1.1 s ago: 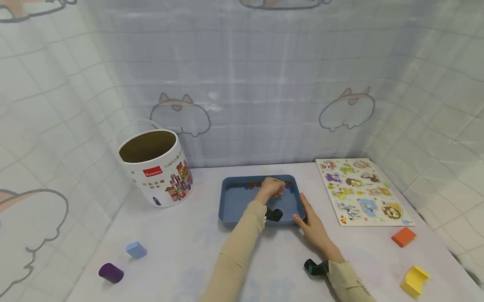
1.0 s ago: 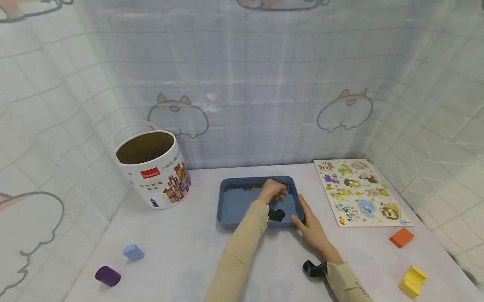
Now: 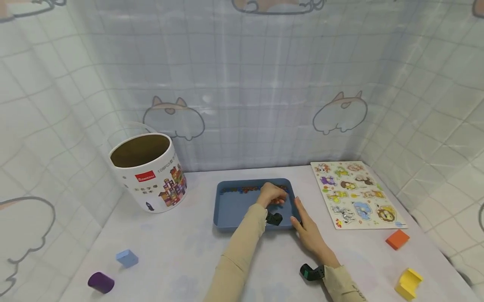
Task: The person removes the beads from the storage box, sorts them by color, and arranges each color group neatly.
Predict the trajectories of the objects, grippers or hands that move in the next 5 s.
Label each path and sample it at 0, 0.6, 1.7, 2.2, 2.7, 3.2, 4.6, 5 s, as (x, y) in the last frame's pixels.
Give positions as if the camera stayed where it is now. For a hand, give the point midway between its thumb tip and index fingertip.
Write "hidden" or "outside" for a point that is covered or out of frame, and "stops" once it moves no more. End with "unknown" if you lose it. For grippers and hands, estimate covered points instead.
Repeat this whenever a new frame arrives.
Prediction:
left hand: (281, 196) (262, 190) (280, 252) (278, 208) (277, 192) (281, 194) (279, 203) (271, 239)

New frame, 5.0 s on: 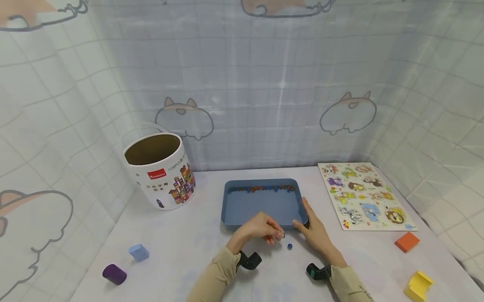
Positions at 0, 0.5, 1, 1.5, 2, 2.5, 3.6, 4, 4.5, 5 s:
blue bead: (283, 236) (283, 241) (284, 247) stops
left hand: (277, 237) (278, 252) (281, 240) (280, 189) (283, 188) (289, 196) (278, 233) (271, 249) (275, 232) (281, 190)

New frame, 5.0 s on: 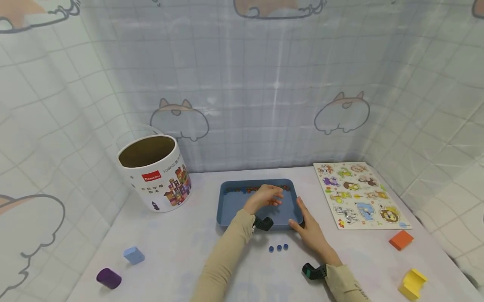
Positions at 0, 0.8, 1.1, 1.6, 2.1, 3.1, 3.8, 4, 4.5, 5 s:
left hand: (276, 191) (286, 194) (287, 197) (288, 202) (283, 195) (286, 266) (284, 266) (284, 265) (272, 202) (277, 188)

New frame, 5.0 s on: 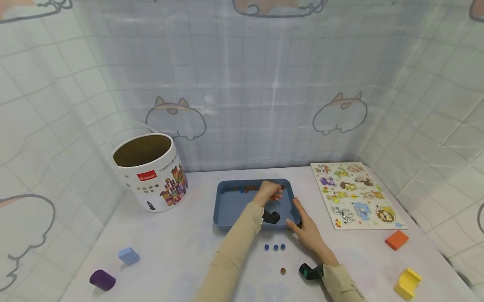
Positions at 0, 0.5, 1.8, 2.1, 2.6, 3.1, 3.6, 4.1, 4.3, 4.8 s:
left hand: (275, 188) (282, 197) (273, 250) (272, 270) (278, 272) (283, 273) (279, 225) (278, 188) stops

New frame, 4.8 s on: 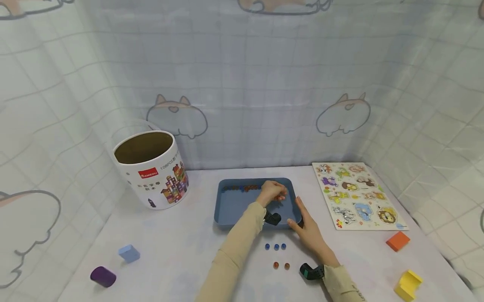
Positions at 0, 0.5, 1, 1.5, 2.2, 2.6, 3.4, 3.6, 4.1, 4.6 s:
left hand: (280, 190) (265, 208) (263, 263) (268, 270) (268, 244) (265, 189) (265, 194) (265, 193) (267, 221) (268, 246)

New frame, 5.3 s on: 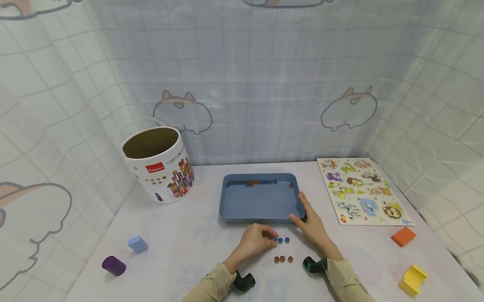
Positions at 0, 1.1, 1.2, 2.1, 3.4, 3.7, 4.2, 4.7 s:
brown bead: (291, 185) (291, 185) (291, 185) hidden (272, 230) (268, 258) stops
left hand: (271, 244) (272, 244) (273, 241) (283, 183) (266, 231) (262, 261) (267, 263) (264, 192)

